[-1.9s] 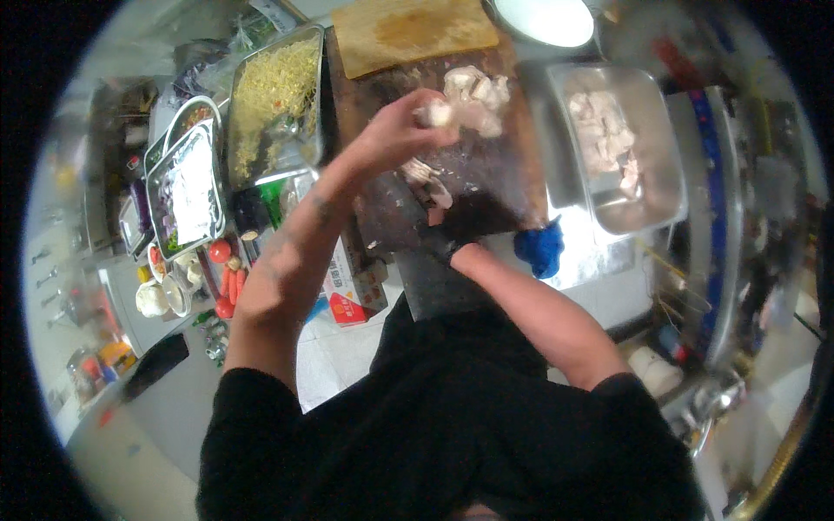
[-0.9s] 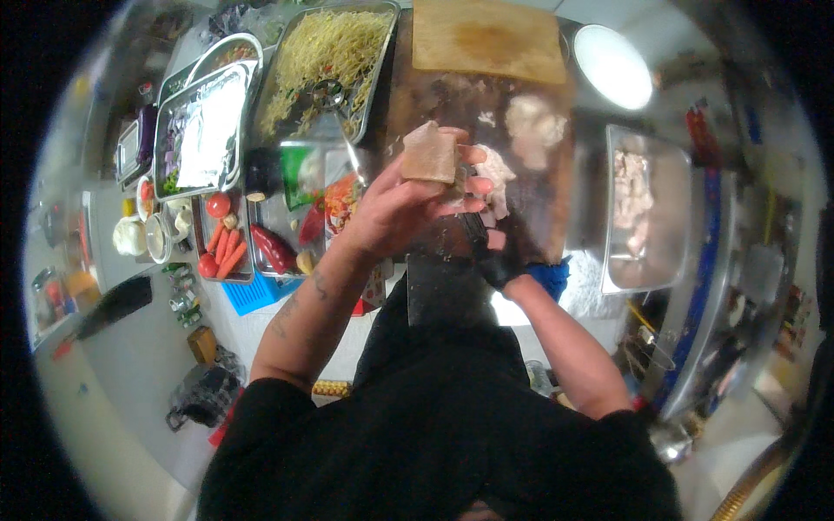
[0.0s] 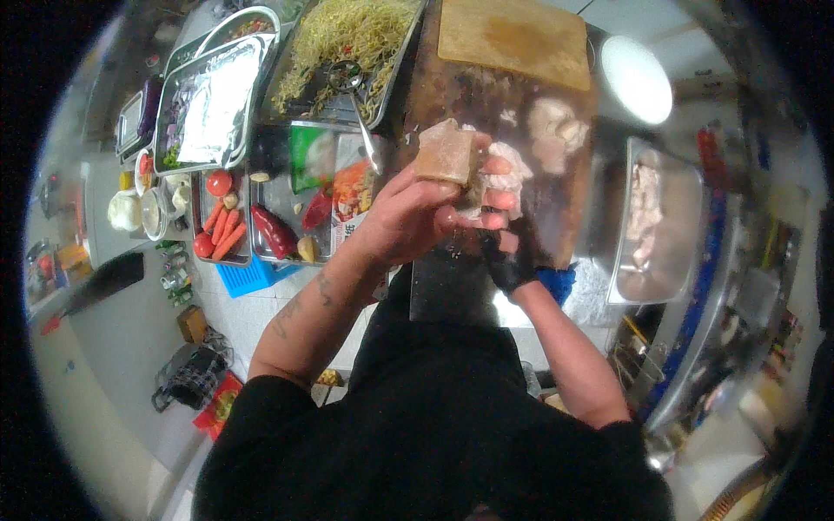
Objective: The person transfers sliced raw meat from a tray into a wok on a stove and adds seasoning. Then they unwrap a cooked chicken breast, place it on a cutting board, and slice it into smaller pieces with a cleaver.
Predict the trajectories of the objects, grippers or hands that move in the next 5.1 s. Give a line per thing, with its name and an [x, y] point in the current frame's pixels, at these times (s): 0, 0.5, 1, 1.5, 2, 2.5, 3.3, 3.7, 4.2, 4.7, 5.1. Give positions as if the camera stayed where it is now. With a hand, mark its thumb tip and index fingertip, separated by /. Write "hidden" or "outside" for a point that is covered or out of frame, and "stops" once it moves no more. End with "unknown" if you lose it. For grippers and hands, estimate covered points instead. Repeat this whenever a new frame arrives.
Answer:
steel cleaver: [487, 240] [480, 154] [475, 177] [461, 201] [461, 201] [459, 194] [457, 202] [466, 232] [485, 232] [546, 213] [523, 198]
squarish chunk of cooked meat: [447, 155] [435, 178] [434, 184] [434, 184] [439, 183] [441, 182] [436, 191] [430, 179] [435, 190] stops
left hand: [454, 181]/[483, 140] [438, 195]/[428, 169] [435, 202]/[424, 173] [437, 205]/[424, 175] [437, 204]/[428, 179] [437, 202]/[431, 178] [433, 207]/[431, 179] [430, 192]/[419, 165] [448, 197]/[483, 202] [447, 240]/[451, 237] [108, 148]/[128, 139]
right hand: [479, 234]/[471, 230] [520, 224]/[516, 210] [494, 243]/[489, 242] [464, 257]/[461, 252] [471, 256]/[464, 251] [468, 247]/[463, 239] [467, 250]/[462, 235] [486, 289]/[485, 281] [489, 290]/[488, 299] [536, 263]/[540, 265] [523, 251]/[521, 251]

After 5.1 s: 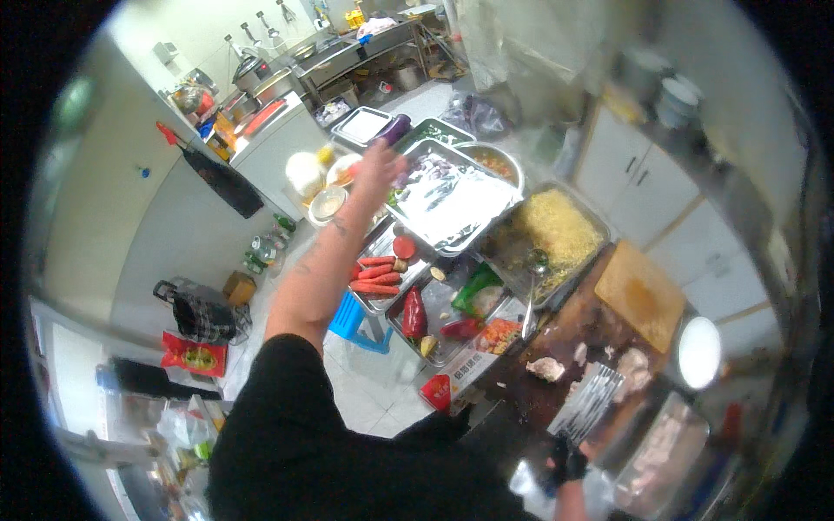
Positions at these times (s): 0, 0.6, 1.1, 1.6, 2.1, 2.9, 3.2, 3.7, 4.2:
steel cleaver: [586, 401] [598, 407] [581, 413] [572, 392] [561, 356] [561, 351] [558, 340] [554, 343] [557, 358]
left hand: [384, 142]/[388, 151] [529, 350]/[533, 339] [540, 369]/[553, 349] [541, 371]/[556, 360] [544, 374]/[556, 364] [546, 375]/[554, 365] [542, 374]/[553, 364] stops
right hand: [565, 436]/[564, 435] [579, 443]/[566, 446] [556, 445]/[553, 453] [561, 423]/[564, 410] [553, 406]/[559, 394] [556, 395]/[559, 390] [548, 387]/[546, 385] [544, 390]/[543, 389] [544, 405]/[544, 407]

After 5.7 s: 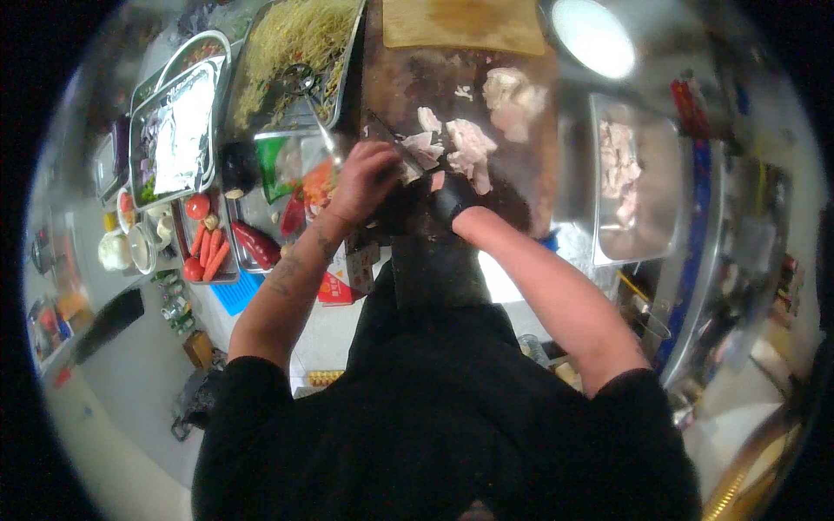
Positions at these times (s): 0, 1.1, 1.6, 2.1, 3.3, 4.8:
right hand: [423, 189]/[426, 190] [422, 191]/[424, 186] [434, 214]/[438, 207] [436, 207]/[438, 207] [421, 192]/[424, 192] [419, 192]/[421, 186]

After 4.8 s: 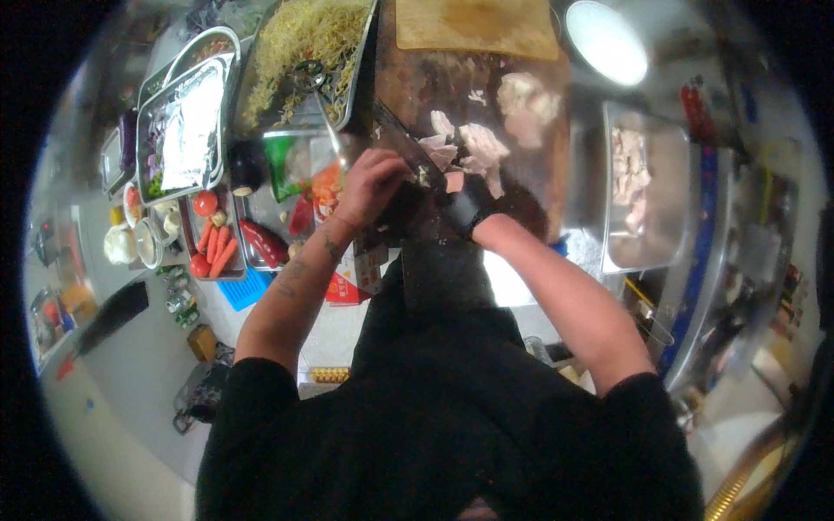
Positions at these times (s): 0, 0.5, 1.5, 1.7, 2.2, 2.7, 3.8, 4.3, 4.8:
steel cleaver: [405, 143] [418, 163] [389, 152] [395, 135] [482, 144] [518, 203] [663, 205] [673, 201] [599, 206]
pile of cooked meat slices: [478, 154] [478, 154] [478, 154] [478, 154] [478, 154] [503, 171] [650, 187] [631, 186] [631, 186]
left hand: [400, 177]/[402, 165] [400, 178]/[401, 166] [395, 175]/[394, 164] [376, 140]/[391, 135] [412, 151]/[412, 141] [484, 179]/[485, 135] [647, 191]/[652, 147] [494, 114]/[502, 85] [493, 100]/[492, 80]
right hand: [430, 195]/[432, 188] [441, 217]/[443, 216] [420, 201]/[428, 187] [431, 195]/[430, 188] [471, 201]/[470, 207] [504, 242]/[501, 249] [655, 246]/[655, 232] [640, 241]/[637, 237] [581, 254]/[573, 252]

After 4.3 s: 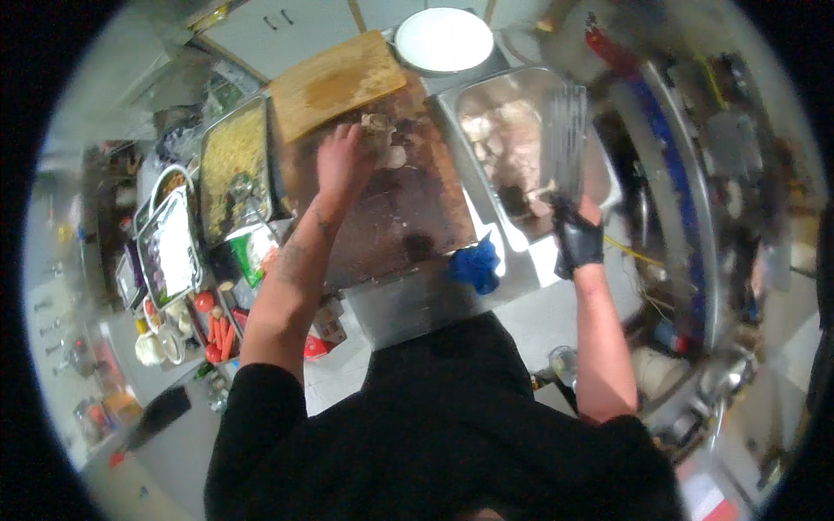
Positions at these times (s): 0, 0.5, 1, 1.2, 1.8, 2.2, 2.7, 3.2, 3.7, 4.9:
steel cleaver: [564, 141] [481, 188] [441, 182] [456, 155] [596, 122] [584, 143] [475, 198] [433, 230] [427, 243] [416, 241]
rounded chunk of cooked meat: [374, 128] [373, 126] [355, 118] [356, 136] [346, 144] [346, 144] [356, 165] [337, 182] [302, 202] [265, 201]
left hand: [373, 158]/[366, 132] [372, 147]/[363, 131] [365, 133]/[345, 123] [376, 151]/[365, 133] [485, 151]/[493, 141] [337, 158]/[327, 135] [363, 176]/[355, 147] [357, 199]/[329, 166] [346, 218]/[293, 195] [309, 222]/[275, 196]
right hand: [548, 199]/[549, 197] [482, 241]/[479, 242] [448, 234]/[443, 227] [456, 215]/[453, 210] [565, 193]/[566, 190] [559, 207]/[558, 208] [481, 258]/[478, 252] [452, 276]/[451, 276] [440, 280]/[443, 280] [432, 283]/[431, 282]

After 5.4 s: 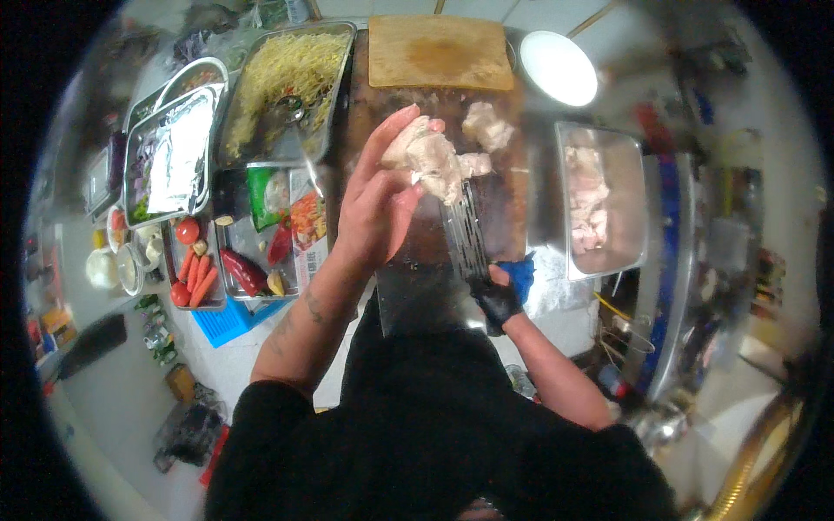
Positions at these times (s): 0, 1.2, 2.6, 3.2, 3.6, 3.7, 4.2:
steel cleaver: [464, 232] [452, 215] [414, 190] [412, 185] [403, 174] [407, 180] [394, 177]
rounded chunk of cooked meat: [429, 159] [400, 198] stops
left hand: [407, 180]/[414, 111] [400, 205]/[382, 191] [398, 200]/[393, 188] [394, 200]/[395, 188] stops
right hand: [472, 282]/[469, 280] [472, 264]/[466, 254] [428, 224]/[420, 200] [430, 231]/[423, 208] [423, 225]/[413, 202] [424, 226]/[414, 202] [404, 224]/[403, 211]

